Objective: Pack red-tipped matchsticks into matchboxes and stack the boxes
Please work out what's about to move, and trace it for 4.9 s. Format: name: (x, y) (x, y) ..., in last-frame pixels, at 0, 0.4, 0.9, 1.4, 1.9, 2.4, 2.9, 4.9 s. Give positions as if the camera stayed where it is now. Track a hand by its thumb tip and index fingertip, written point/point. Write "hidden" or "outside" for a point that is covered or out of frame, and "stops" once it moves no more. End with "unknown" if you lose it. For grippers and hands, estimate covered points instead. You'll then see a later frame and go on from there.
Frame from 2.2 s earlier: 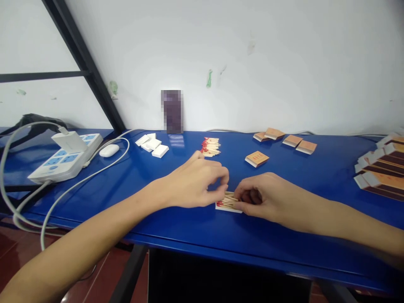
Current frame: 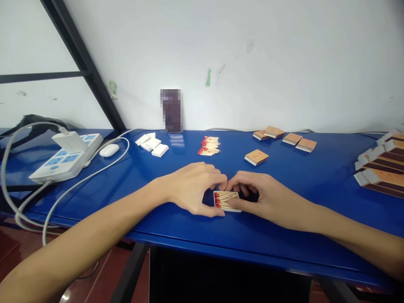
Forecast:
white matchbox tray filled with matches: (227, 201) (230, 200) (232, 199) (230, 198) (231, 197) (231, 190) (223, 176) hidden
orange matchbox sleeve: (256, 157) (256, 157) (256, 157) (256, 157) (256, 157) (250, 168) (245, 179) hidden
left hand: (225, 217)/(217, 194) (226, 213)/(226, 194) (229, 213)/(227, 196) (230, 214)/(225, 196) (229, 211)/(221, 196) (227, 199)/(228, 188) (224, 187)/(226, 170) (150, 160)/(154, 148)
right hand: (227, 199)/(227, 197) (229, 196)/(232, 197) (231, 193)/(232, 194) (228, 195)/(235, 197) (231, 192)/(233, 196) (251, 172)/(237, 165) (242, 186)/(235, 170) unknown

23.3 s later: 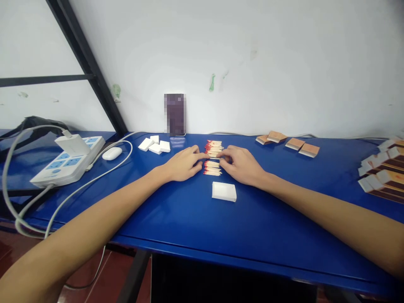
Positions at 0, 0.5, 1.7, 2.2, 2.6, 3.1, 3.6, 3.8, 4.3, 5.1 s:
left hand: (202, 163)/(210, 158) (202, 163)/(208, 159) (202, 162)/(207, 166) (202, 163)/(207, 159) (202, 163)/(207, 160) (199, 163)/(206, 164) (200, 163)/(207, 164) (200, 163)/(208, 163) (200, 163)/(208, 160) (201, 162)/(204, 157)
right hand: (222, 159)/(217, 160) (222, 159)/(215, 161) (221, 164)/(216, 168) (224, 159)/(219, 160) (222, 162)/(215, 162) (223, 161)/(218, 164) (219, 161)/(213, 164) (219, 160)/(214, 162) (221, 158)/(215, 160) (219, 162)/(218, 169)

